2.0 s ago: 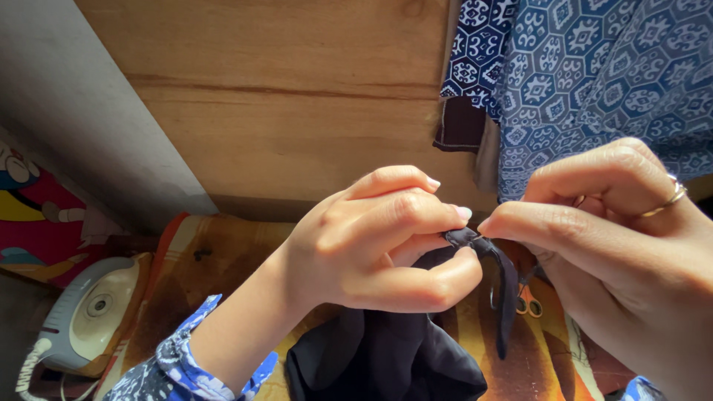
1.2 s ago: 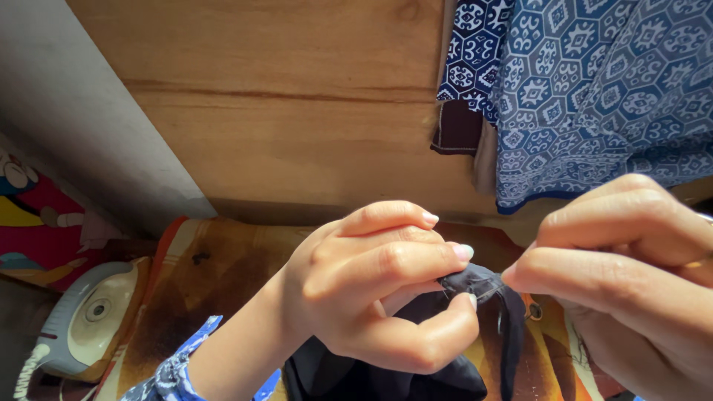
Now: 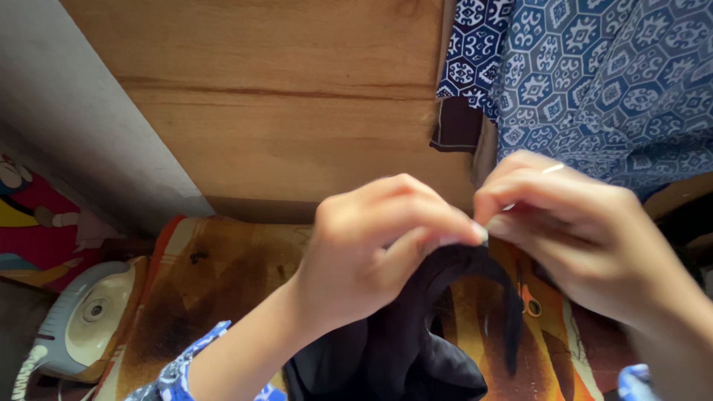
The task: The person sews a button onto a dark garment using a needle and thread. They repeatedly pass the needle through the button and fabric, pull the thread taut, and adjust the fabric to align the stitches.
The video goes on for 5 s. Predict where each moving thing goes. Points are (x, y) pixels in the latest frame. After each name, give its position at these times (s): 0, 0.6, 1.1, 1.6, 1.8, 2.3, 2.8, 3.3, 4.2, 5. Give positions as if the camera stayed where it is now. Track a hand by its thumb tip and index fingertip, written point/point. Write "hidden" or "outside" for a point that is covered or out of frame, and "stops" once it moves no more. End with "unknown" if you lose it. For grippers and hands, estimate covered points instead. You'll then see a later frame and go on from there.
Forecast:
dark garment: (396, 340) (402, 330) (415, 323) (412, 338) (402, 339) (374, 341) (374, 340) (380, 334) (421, 349) (443, 361)
sewing needle with thread: hidden hidden hidden (431, 222) (457, 216) (659, 181) (681, 190) (575, 235) (450, 237) (474, 261)
small black button: hidden (447, 255) (431, 250) (425, 229) (403, 219) (360, 203) (359, 202) (368, 208) (440, 228) hidden
left hand: (449, 233)/(467, 228) (431, 249)/(445, 244) (425, 248)/(425, 228) (417, 227)/(406, 205) (397, 213)/(385, 196) (361, 198)/(347, 184) (356, 196)/(337, 186) (360, 209)/(338, 195) (428, 224)/(400, 197) (453, 257)/(453, 235)
right hand: (493, 227)/(487, 224) (460, 262)/(438, 246) (451, 260)/(437, 239) (463, 227)/(463, 224) (464, 207)/(464, 203) (704, 162)/(671, 96) outside/(703, 104) (581, 223)/(550, 210) (466, 264)/(454, 228) (485, 280)/(471, 232)

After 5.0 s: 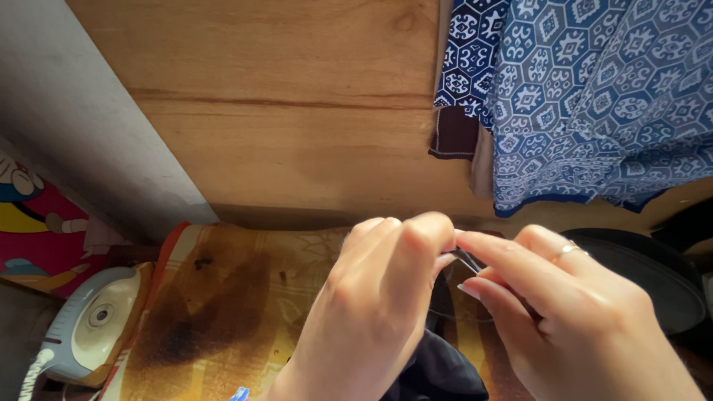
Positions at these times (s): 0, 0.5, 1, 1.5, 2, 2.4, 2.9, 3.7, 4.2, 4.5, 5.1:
dark garment: (437, 362) (447, 359) (465, 281) (465, 281) (463, 274) (468, 275) (422, 360) (430, 352) (431, 351) (427, 352) (424, 355)
sewing needle with thread: (468, 263) (465, 299) (462, 298) (459, 296) (457, 295) (469, 270) (457, 257) (442, 261) (472, 271) (501, 210) (581, 114)
left hand: (445, 259)/(444, 238) (452, 296)/(449, 294) (458, 309)/(455, 324) (458, 316)/(451, 325) (448, 306)/(441, 309) (455, 302)/(453, 303) (441, 282)/(443, 290) (430, 281)/(434, 272) (418, 285)/(418, 301) (397, 291)/(399, 309) (395, 297)/(399, 314)
right hand: (479, 281)/(464, 234) (458, 309)/(482, 270) (449, 322)/(549, 281) (462, 332)/(560, 279) (452, 333)/(517, 295) (481, 322)/(528, 286) (486, 253)/(475, 261) (453, 273)/(459, 272) (476, 247)/(476, 243) (514, 212)/(523, 223) (593, 104)/(582, 137)

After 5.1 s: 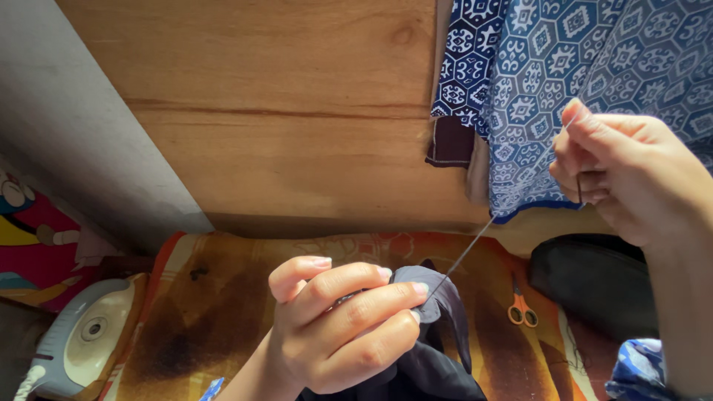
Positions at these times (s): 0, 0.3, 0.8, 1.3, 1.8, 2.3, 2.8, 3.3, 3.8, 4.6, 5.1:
dark garment: (429, 362) (429, 363) (438, 365) (442, 368) (421, 377) (390, 355) (401, 351) (436, 354) (438, 349) (407, 357) (412, 360)
sewing needle with thread: (569, 123) (587, 112) (615, 92) (570, 99) (572, 139) (590, 121) (531, 181) hidden hidden (485, 274) (457, 275)
left hand: (398, 306)/(403, 323) (399, 305)/(401, 323) (409, 315)/(415, 332) (432, 318)/(433, 323) (426, 299)/(431, 302) (409, 262)/(406, 261) (400, 283)/(399, 290) (406, 329)/(416, 346) (419, 315)/(431, 304) (423, 259)/(435, 258) (425, 263)/(447, 270)
right hand: (581, 112)/(571, 144) (603, 94)/(605, 133) (616, 72)/(620, 104) (568, 81)/(604, 120) (585, 92)/(617, 130) (599, 105)/(630, 147) (519, 190)/(529, 161) (441, 330)/(442, 314) (455, 310)/(464, 293) (492, 283)/(494, 259) (472, 283)/(468, 273)

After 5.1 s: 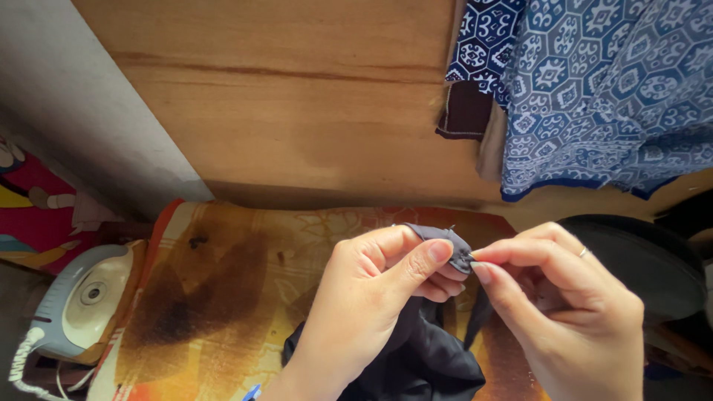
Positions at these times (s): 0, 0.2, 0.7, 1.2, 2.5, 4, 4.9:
dark garment: (418, 351) (425, 354) (434, 357) (440, 365) (450, 375) (455, 381) (486, 360)
sewing needle with thread: (470, 261) (471, 265) (477, 286) (492, 300) (507, 320) (524, 340) (518, 365)
left hand: (437, 247)/(459, 256) (450, 268)/(462, 260) (459, 274)/(473, 276) (461, 289)/(473, 288) (476, 316)/(491, 283) (494, 342)/(494, 307) (483, 389)/(483, 369)
right hand: (486, 270)/(482, 259) (483, 272)/(482, 260) (491, 289)/(486, 288) (514, 301)/(502, 302) (526, 329)/(514, 326) (536, 328)/(520, 325) (537, 355)/(523, 363)

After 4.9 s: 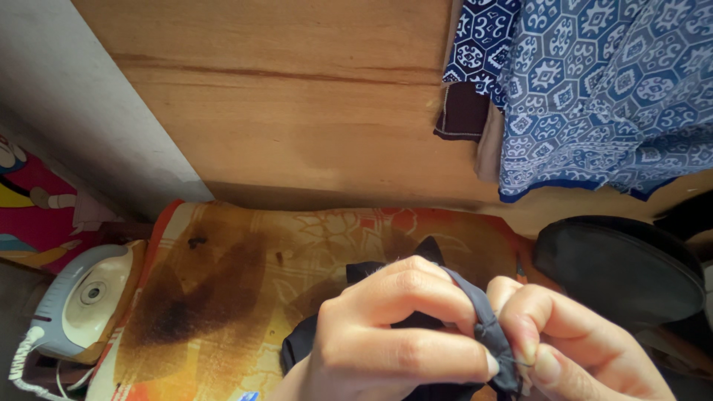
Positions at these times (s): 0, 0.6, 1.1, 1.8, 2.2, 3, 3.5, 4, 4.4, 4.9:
dark garment: (485, 356) (451, 356) (466, 360) (451, 358) (448, 359) (455, 362) (424, 340) (409, 330) (415, 334) (417, 335)
sewing needle with thread: (518, 362) (481, 316) (485, 320) (502, 329) (486, 305) (500, 290) (487, 218) (475, 213) (465, 210) (455, 206)
small black button: hidden hidden hidden hidden hidden hidden hidden (474, 222) (473, 235) (454, 211)
left hand: (482, 386)/(482, 365) (465, 324)/(464, 315) (464, 337)/(466, 320) (448, 321)/(448, 307) (462, 323)/(463, 308) (471, 295)/(472, 288) (474, 225)/(472, 214) (455, 218)/(464, 212) (455, 227)/(445, 204) (445, 207)/(423, 193)
right hand: (538, 352)/(523, 359) (494, 321)/(482, 321) (506, 324)/(498, 329) (526, 324)/(519, 308) (514, 313)/(516, 293) (521, 292)/(524, 267) (518, 215)/(509, 209) (474, 225)/(472, 224) (475, 232)/(464, 218) (453, 231)/(462, 209)

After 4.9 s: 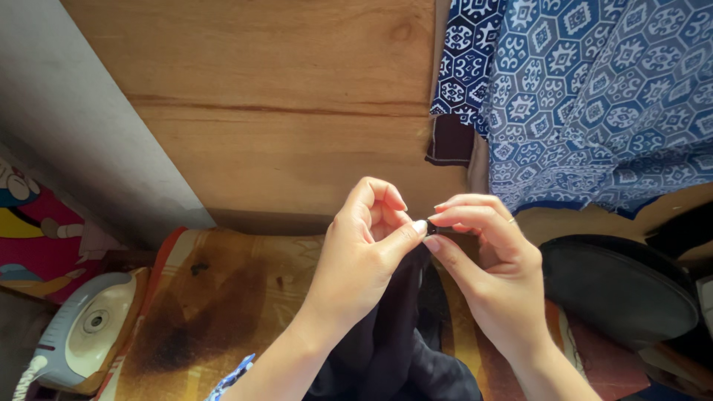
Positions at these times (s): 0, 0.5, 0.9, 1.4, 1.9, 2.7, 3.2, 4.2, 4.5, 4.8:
dark garment: (399, 340) (400, 340) (398, 340) (388, 339) (367, 338) (369, 332) (370, 335) (389, 338) (395, 344) (396, 345)
sewing needle with thread: (430, 223) (445, 226) (454, 228) (501, 214) (563, 178) (584, 213) (504, 283) (421, 246) (426, 249) (433, 252)
small black button: (429, 227) (430, 231) (421, 230) (399, 222) hidden hidden (359, 213) (410, 233) (416, 237) (421, 240)
left hand: (421, 224)/(401, 212) (422, 230)/(403, 219) (414, 229)/(393, 221) (394, 224)/(380, 219) (352, 206)/(345, 202) (337, 213)/(347, 198) (356, 216)/(349, 198) (402, 240)/(383, 208) (408, 245)/(378, 206) (408, 246)/(376, 209)
right hand: (429, 245)/(436, 225) (456, 228)/(461, 224) (494, 242)/(506, 190) (473, 228)/(463, 238) (570, 209)/(559, 161) (597, 232)/(555, 190) (514, 280)/(515, 279) (440, 279)/(422, 239) (445, 272)/(429, 237) (456, 276)/(437, 242)

